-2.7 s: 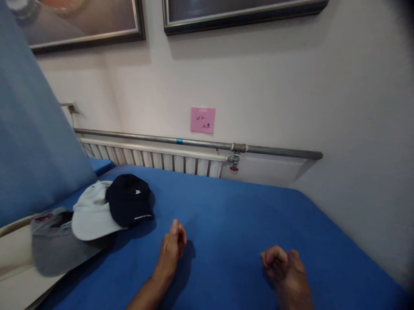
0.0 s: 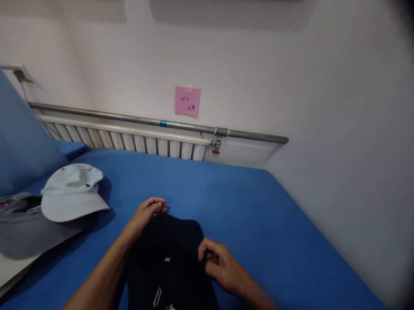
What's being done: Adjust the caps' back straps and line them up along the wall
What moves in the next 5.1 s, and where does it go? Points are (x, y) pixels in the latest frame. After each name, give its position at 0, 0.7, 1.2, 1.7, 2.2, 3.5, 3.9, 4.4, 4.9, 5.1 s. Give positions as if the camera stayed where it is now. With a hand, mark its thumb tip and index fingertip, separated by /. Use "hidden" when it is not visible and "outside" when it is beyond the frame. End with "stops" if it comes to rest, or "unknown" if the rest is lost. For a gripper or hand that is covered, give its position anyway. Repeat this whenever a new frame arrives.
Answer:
navy baseball cap: (169, 263) (171, 277) outside outside outside hidden hidden hidden outside outside
left hand: (164, 203)/(163, 201) (157, 221)/(156, 217) (133, 279)/(137, 262) outside outside outside outside outside outside outside
right hand: (206, 266)/(203, 262) (209, 264)/(201, 256) (222, 299)/(213, 287) (230, 309)/(221, 298) outside unknown

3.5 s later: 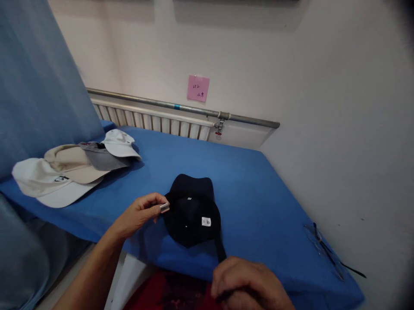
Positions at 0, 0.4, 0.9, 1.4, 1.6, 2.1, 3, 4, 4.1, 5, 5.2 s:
navy baseball cap: (192, 211) (193, 201) (191, 202) (191, 203) (191, 203) (192, 203) (193, 203) (194, 199) (194, 198) (194, 198) (194, 193)
left hand: (166, 206)/(167, 208) (168, 216)/(166, 217) (165, 217)/(162, 216) (166, 216)/(163, 216) (167, 216)/(165, 216) (169, 215)/(168, 213) (171, 215)/(169, 213) (177, 217)/(174, 214) (176, 218)/(174, 214) (170, 220)/(164, 217) (159, 223)/(162, 226)
right hand: (225, 290)/(214, 290) (183, 218)/(183, 226) (176, 218)/(178, 223) (177, 220)/(180, 223) (177, 220)/(180, 223) (177, 219)/(181, 223) (177, 218)/(180, 223) (188, 220)/(185, 211) (186, 222)/(184, 212) (177, 229)/(172, 216) (174, 224)/(170, 216)

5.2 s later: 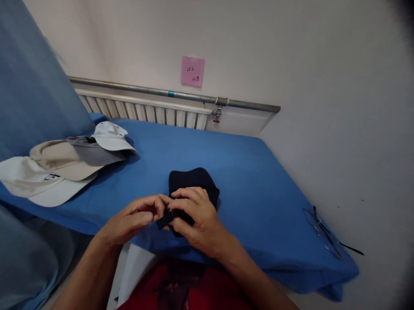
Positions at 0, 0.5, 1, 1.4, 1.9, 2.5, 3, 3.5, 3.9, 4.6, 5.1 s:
navy baseball cap: (192, 184) (189, 184) (190, 188) (189, 192) (185, 210) (185, 205) (189, 212) (189, 195) (189, 216) (192, 215) (194, 211)
left hand: (155, 218)/(159, 220) (150, 226)/(139, 231) (148, 226)/(137, 228) (155, 216)/(143, 218) (177, 213)/(179, 206) (187, 225)/(188, 222) (178, 231)/(184, 220) (188, 224)/(188, 219) (184, 240)/(188, 243) (192, 217)/(194, 209) (196, 213)/(194, 205)
right hand: (172, 217)/(167, 210) (169, 220)/(165, 216) (175, 220)/(170, 213) (183, 219)/(177, 213) (193, 214)/(196, 213) (192, 221)/(186, 221) (198, 217)/(201, 228) (189, 220)/(183, 210) (199, 218)/(198, 213) (208, 215)/(207, 215) (212, 217)/(207, 222)

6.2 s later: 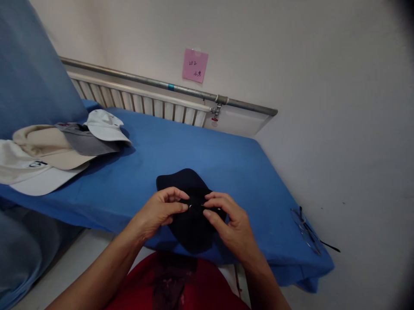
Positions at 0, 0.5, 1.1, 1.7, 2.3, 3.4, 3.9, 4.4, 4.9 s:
left hand: (189, 205)/(186, 199) (189, 205)/(186, 199) (187, 205)/(184, 200) (187, 203)/(183, 198) (182, 204)/(182, 200) (179, 200)/(180, 201) (180, 205)/(179, 202) stops
right hand: (206, 209)/(203, 206) (201, 210)/(197, 212) (196, 206)/(194, 211) (193, 201)/(191, 206) (203, 207)/(194, 199) (195, 210)/(189, 206) (190, 216)/(189, 207) (192, 216)/(192, 218) (193, 208)/(191, 204)

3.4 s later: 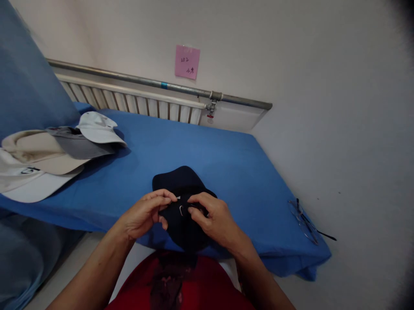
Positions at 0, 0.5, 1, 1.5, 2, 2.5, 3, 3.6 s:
navy baseball cap: (184, 207) (183, 205) (183, 205) (182, 205) (183, 207) (184, 211) (187, 214) (189, 217)
left hand: (175, 199)/(176, 200) (177, 204)/(175, 201) (177, 205)/(175, 202) (177, 205)/(175, 202) (177, 204)/(175, 204) (180, 221)/(185, 210) (183, 220)/(177, 228) (174, 220)/(171, 225)
right hand: (192, 208)/(185, 205) (187, 214)/(185, 206) (189, 215)/(188, 217) (189, 207)/(187, 202) (201, 209)/(194, 206) (208, 213)/(205, 216) (206, 213)/(207, 212) (214, 213)/(217, 208)

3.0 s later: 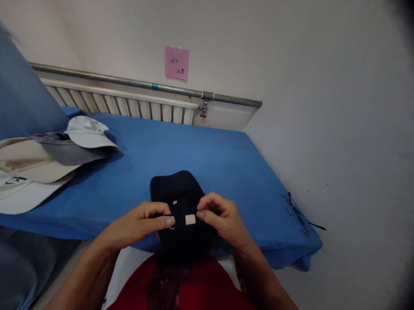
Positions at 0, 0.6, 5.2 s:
navy baseball cap: (180, 214) (183, 217) (166, 197)
left hand: (177, 220)/(171, 229) (167, 222)/(165, 226) (147, 178)/(154, 177)
right hand: (199, 212)/(200, 211) (207, 211)/(211, 207) (195, 201)/(194, 196)

